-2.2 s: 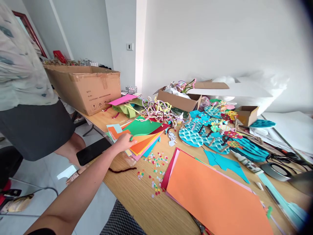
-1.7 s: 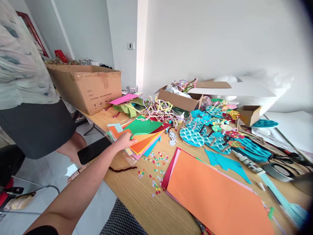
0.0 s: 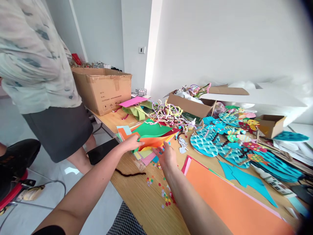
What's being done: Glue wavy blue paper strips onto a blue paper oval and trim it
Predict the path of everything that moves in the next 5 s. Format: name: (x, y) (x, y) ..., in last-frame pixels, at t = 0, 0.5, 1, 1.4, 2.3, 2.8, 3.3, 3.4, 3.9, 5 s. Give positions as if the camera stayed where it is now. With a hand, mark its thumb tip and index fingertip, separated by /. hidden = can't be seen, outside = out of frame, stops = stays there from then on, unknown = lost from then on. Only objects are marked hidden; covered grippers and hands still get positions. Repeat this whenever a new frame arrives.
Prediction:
light green paper sheet: (145, 154) (145, 154) (145, 154) (145, 154) (145, 154) (145, 154) (145, 154) (145, 154) (146, 147) (148, 149)
left hand: (145, 144)/(142, 145) (145, 144)/(144, 145) (148, 147)/(146, 146) (141, 145)/(145, 132) (143, 151)/(148, 139) (140, 149)/(146, 147) (139, 146)/(145, 144) (139, 146)/(145, 143) (138, 149)/(145, 143) (142, 145)/(145, 145)
right hand: (164, 141)/(165, 142) (162, 146)/(165, 147) (161, 141)/(163, 143) (159, 142)/(159, 141) (149, 141)/(150, 149) (150, 149)/(151, 149) (150, 153)/(149, 152) (151, 151)/(148, 151) (149, 145)/(147, 148) (154, 142)/(151, 144)

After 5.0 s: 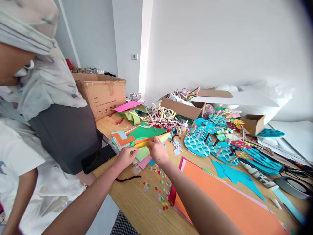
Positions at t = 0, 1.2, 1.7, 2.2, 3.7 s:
light green paper sheet: (143, 153) (145, 149) (148, 145) (156, 145) (242, 229)
paper stack with dark green top sheet: (148, 133) (148, 134) (141, 133) (139, 133) (147, 146)
left hand: (138, 150)/(141, 149) (135, 149)/(131, 131) (134, 146)/(136, 142) (132, 145)/(134, 141) (135, 155)/(138, 149)
right hand: (149, 146)/(146, 148) (152, 138)/(151, 139) (150, 136)/(150, 137) (161, 146)/(160, 145) outside

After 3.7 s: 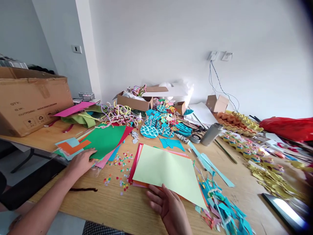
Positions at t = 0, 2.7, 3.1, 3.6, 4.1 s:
light green paper sheet: (167, 172) (169, 163) (169, 166) (169, 168) (165, 168)
paper stack with orange top sheet: (165, 174) (168, 165) (168, 167) stops
left hand: (92, 158)/(97, 151) (150, 174)/(159, 171) (150, 178)/(161, 172) (157, 189)/(161, 175) (152, 176)/(154, 162)
right hand: (160, 184)/(157, 187) (192, 199)/(185, 194) (200, 180)/(187, 180) (188, 181)/(185, 185) (188, 184)/(180, 181)

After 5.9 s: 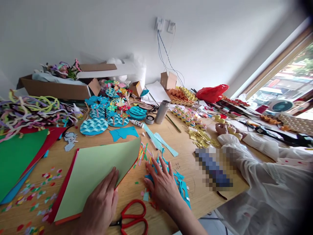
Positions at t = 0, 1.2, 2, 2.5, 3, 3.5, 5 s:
light green paper sheet: (97, 173) (100, 171) (101, 172) (97, 172) (96, 174) (96, 173) (91, 171)
paper stack with orange top sheet: (95, 175) (98, 174) (99, 174) (96, 174) (95, 176) (95, 175) (89, 173)
pile of blue paper scraps: (169, 183) (174, 191) (177, 188) (177, 189) (171, 188) (163, 187) (163, 187)
left hand: (115, 189)/(121, 170) (115, 189)/(120, 172) (115, 189)/(121, 173) (116, 189)/(122, 173) (116, 189)/(122, 172) (117, 190)/(122, 173) (109, 183)/(118, 169)
right hand: (145, 179)/(145, 164) (133, 222)/(129, 188) (150, 219)/(146, 185) (160, 207)/(159, 180) (183, 185)/(191, 177) (189, 176)/(184, 167) (144, 159)/(142, 153)

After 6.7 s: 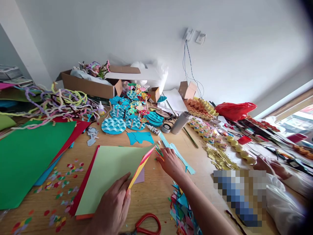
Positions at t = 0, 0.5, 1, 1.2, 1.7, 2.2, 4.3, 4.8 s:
light green paper sheet: (112, 172) (116, 172) (133, 176) (130, 177) (129, 178) (127, 179) (131, 173) (131, 173)
paper stack with orange top sheet: (110, 174) (115, 174) (132, 179) (130, 181) (129, 181) (127, 182) (130, 177) (130, 177)
left hand: (128, 189)/(135, 176) (131, 192)/(136, 182) (124, 183)/(123, 167) (102, 164)/(105, 155) (93, 161)/(99, 157) (91, 160)/(97, 156) (106, 175)/(112, 168) (107, 177)/(113, 169)
right hand: (158, 158)/(159, 151) (162, 149)/(161, 149) (157, 159)/(156, 155) (158, 162)/(156, 157) (159, 168)/(157, 162) (158, 167)/(159, 162) unknown

